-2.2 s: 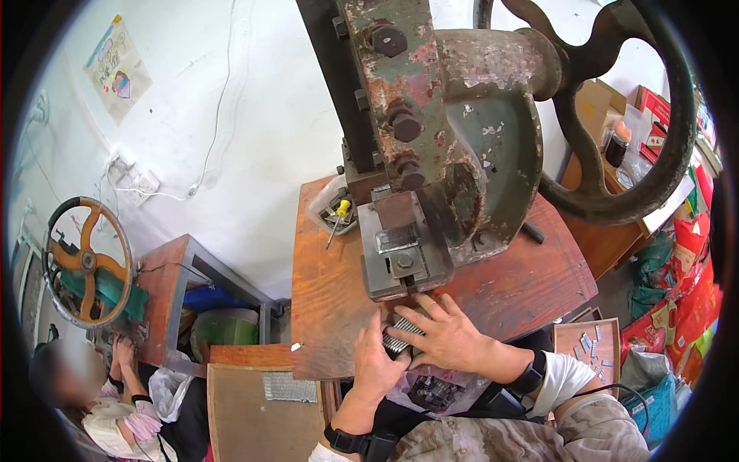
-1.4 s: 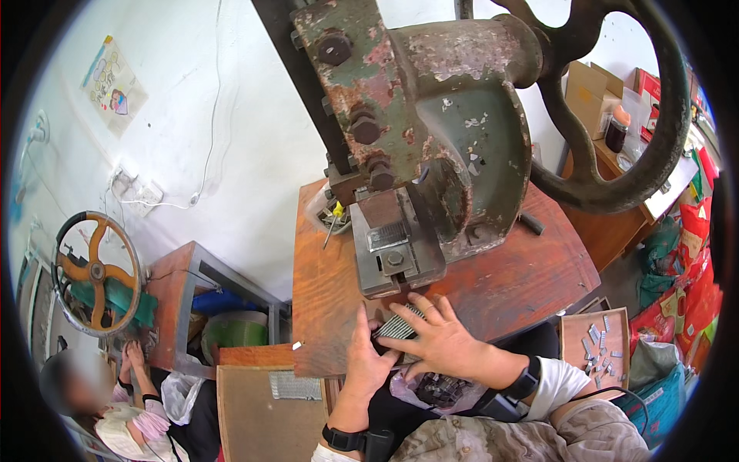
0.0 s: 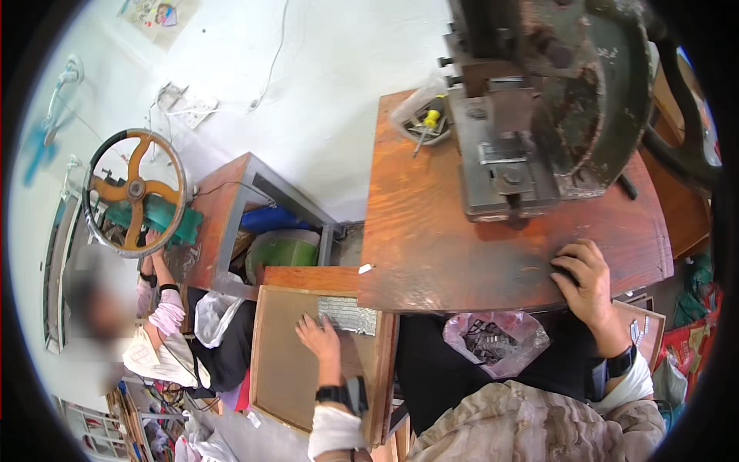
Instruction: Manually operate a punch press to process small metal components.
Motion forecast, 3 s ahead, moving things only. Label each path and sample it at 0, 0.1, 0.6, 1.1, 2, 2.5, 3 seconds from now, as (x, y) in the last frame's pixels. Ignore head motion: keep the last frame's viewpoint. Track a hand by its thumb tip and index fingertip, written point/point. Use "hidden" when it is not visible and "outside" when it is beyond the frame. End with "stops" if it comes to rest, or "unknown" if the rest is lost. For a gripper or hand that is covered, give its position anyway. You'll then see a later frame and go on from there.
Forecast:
bunch of small metal strips: (328, 311) (328, 311) (327, 309) (322, 307) (495, 141) (494, 154) (503, 144)
left hand: (322, 316)/(306, 312) (322, 314)/(309, 313) (336, 316)/(324, 306) (328, 316)/(316, 305) (494, 139)/(469, 132) (459, 151)/(462, 133) (472, 159)/(476, 124)
right hand: (557, 277)/(560, 262) (556, 277)/(559, 263) (560, 268)/(562, 258) (557, 268)/(560, 257) (542, 279)/(546, 265) (547, 225)/(551, 206) (495, 164)/(524, 132)

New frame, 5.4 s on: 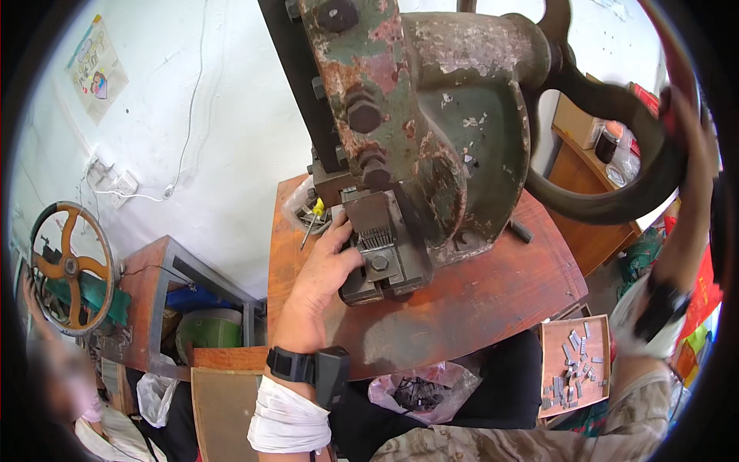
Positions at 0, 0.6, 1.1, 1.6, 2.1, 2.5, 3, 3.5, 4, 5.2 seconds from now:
large press handwheel with red grip: (566, 64) (568, 62) (573, 107) stops
bunch of small metal strips: (375, 239) (373, 238) (348, 332) (382, 336) (362, 342) (390, 408) hidden hidden hidden hidden
bunch of small metal strips: (266, 390) (266, 390) (266, 390) (266, 390) (266, 390) (266, 390) (266, 390) (267, 388) (263, 384) (392, 237)
left hand: (366, 247)/(370, 220) (380, 230)/(354, 220) (357, 344)/(332, 325) (389, 355)/(349, 314) (364, 340)/(364, 335) (381, 386)/(397, 393) (262, 392)/(251, 392) (279, 391)/(267, 384) (277, 392)/(263, 382) (376, 226)/(367, 219)

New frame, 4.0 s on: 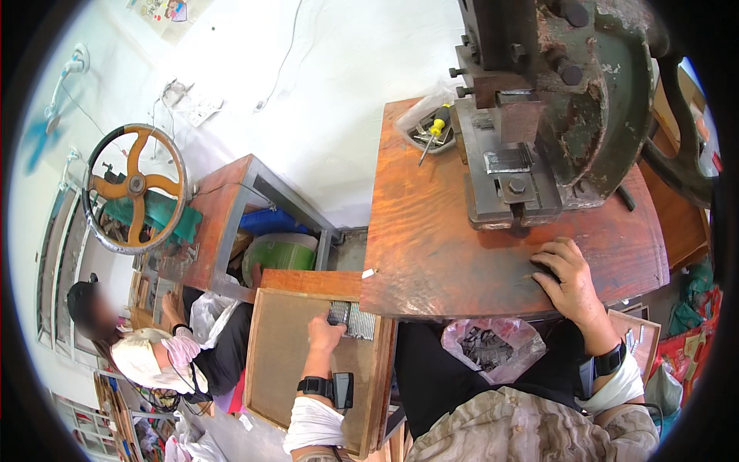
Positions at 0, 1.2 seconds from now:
bunch of small metal strips: (338, 313) (540, 155)
left hand: (345, 325)/(332, 312) (503, 152)/(491, 145)

